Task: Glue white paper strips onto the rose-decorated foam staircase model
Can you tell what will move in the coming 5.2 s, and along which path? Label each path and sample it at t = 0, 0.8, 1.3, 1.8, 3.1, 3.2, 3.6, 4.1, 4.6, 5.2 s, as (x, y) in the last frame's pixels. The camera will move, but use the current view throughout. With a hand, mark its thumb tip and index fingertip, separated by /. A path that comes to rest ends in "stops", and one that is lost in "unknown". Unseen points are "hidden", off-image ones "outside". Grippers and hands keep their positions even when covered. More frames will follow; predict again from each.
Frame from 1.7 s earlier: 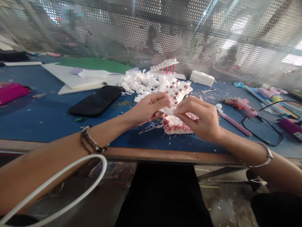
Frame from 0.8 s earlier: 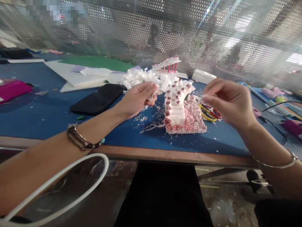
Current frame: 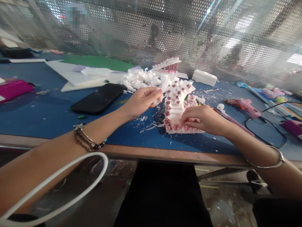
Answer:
white tissue paper piece: (160, 98) (161, 98) hidden hidden (168, 113) (170, 110) (172, 110) (169, 113) (169, 115) (169, 112)
left hand: (162, 92)/(158, 103) (163, 93)/(158, 104) (167, 113)/(176, 117) (167, 115)/(175, 120) (173, 119)/(181, 101) (174, 118)/(180, 100) (175, 115)/(168, 113) (176, 118)/(160, 118) (177, 118)/(166, 123) (175, 117)/(166, 123)
right hand: (185, 124)/(182, 126) (185, 124)/(182, 126) (185, 124)/(179, 126) (184, 124)/(177, 126) (176, 118)/(178, 115) (176, 118)/(178, 111) (179, 117)/(175, 104) (177, 116)/(180, 116) (179, 117)/(182, 118) (185, 116)/(188, 115)

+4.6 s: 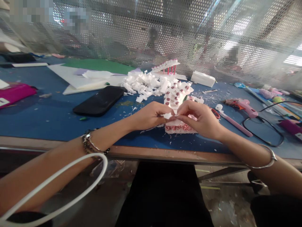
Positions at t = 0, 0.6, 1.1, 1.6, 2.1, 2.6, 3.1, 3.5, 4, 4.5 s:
white tissue paper piece: (168, 116) (169, 113) (179, 98) (169, 112) (166, 116) (164, 115) (162, 112) (163, 108) (159, 101) (159, 102)
left hand: (176, 119)/(165, 124) (175, 117)/(166, 123) (180, 105)/(166, 111) (170, 110)/(168, 115) (167, 111)/(166, 117) (167, 110)/(166, 115) (169, 110)/(166, 118) (168, 109)/(159, 116) (162, 100)/(157, 109) (163, 101)/(156, 110)
right hand: (179, 118)/(181, 118) (184, 116)/(187, 116) (180, 108)/(182, 105) (190, 124)/(181, 124) (187, 130)/(177, 126) (184, 132)/(175, 125) (174, 107)/(174, 109) (181, 104)/(180, 103) (177, 119)/(175, 126) (176, 119)/(177, 129)

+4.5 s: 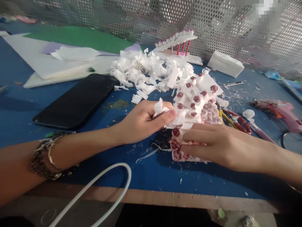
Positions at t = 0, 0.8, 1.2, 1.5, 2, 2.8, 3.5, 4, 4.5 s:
rose-decorated foam staircase model: (195, 119) (195, 119) (195, 119) (195, 119) (195, 119) (191, 107) (196, 108) stops
left hand: (173, 112)/(161, 126) (175, 113)/(161, 127) (176, 114)/(161, 128) (175, 114)/(163, 128) (175, 114)/(161, 127) (177, 118)/(172, 129) (174, 118)/(164, 133) stops
right hand: (193, 151)/(191, 155) (197, 151)/(187, 152) (195, 154)/(185, 154) (198, 150)/(186, 150) (194, 153)/(188, 155) (204, 137)/(202, 130) (270, 103)/(275, 103) unknown

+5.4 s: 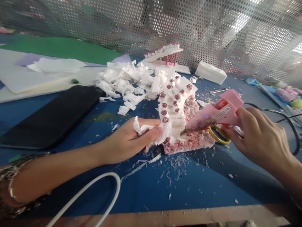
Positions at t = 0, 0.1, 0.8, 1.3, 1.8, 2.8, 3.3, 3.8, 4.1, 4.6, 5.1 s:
white tissue paper piece: (152, 130) (152, 130) (157, 130) (158, 141) (155, 139) (148, 136) stops
pink hot glue gun: (221, 112) (224, 112) (262, 90) (253, 109) stops
left hand: (162, 129)/(149, 146) (161, 128)/(150, 146) (163, 132)/(156, 142) (165, 140)/(153, 153) (166, 134)/(154, 153) (164, 131)/(158, 150) stops
right hand: (226, 125)/(231, 112) (228, 124)/(233, 111) (254, 103)/(264, 101) (198, 141)/(194, 116) (177, 137)/(180, 138) (192, 138)/(185, 138) (195, 138)/(188, 137) (192, 139)/(186, 138) (192, 140)/(186, 139) (190, 138)/(176, 133) (190, 138)/(174, 138)

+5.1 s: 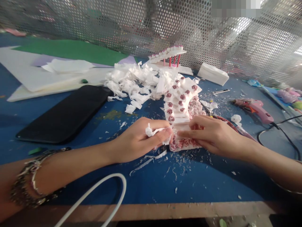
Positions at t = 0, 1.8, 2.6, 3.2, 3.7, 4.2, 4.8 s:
white tissue paper piece: (156, 132) (153, 130) (144, 114) (149, 119) (149, 119) (149, 118) (151, 121)
pink hot glue gun: (255, 108) (279, 87) (215, 110) (215, 110) (224, 108) (233, 107) (227, 109)
left hand: (170, 129)/(165, 146) (166, 125)/(153, 147) (158, 107)/(152, 129) (162, 113)/(156, 136) (161, 111)/(159, 134) (161, 112)/(157, 133) (164, 115)/(160, 137)
right hand: (194, 136)/(179, 136) (275, 99)/(283, 98) (214, 128)/(221, 113) (217, 126)/(220, 111) (227, 125)/(232, 110) (239, 124)/(242, 109) (229, 124)/(235, 110)

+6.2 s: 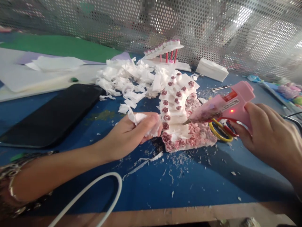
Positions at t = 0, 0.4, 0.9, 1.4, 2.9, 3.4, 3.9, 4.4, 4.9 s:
white tissue paper piece: (144, 122) (144, 122) (144, 123) (144, 122) (148, 117) (148, 118) (155, 132) (158, 130) (147, 114)
pink hot glue gun: (227, 106) (223, 107) (214, 108) (233, 106) (266, 90) (279, 110) stops
left hand: (156, 114)/(153, 138) (157, 114)/(154, 138) (157, 116)/(153, 140) (157, 115)/(153, 139) (155, 118)/(157, 126) (160, 120)/(160, 121) (163, 129)/(160, 143) (162, 119)/(156, 139) (151, 104)/(146, 129)
right hand: (230, 126)/(238, 108) (228, 127)/(234, 109) (220, 127)/(225, 108) (236, 123)/(241, 107) (262, 105)/(273, 105) (245, 103)/(245, 97) (163, 137)/(164, 129) (186, 138)/(181, 142) (182, 125)/(178, 126)

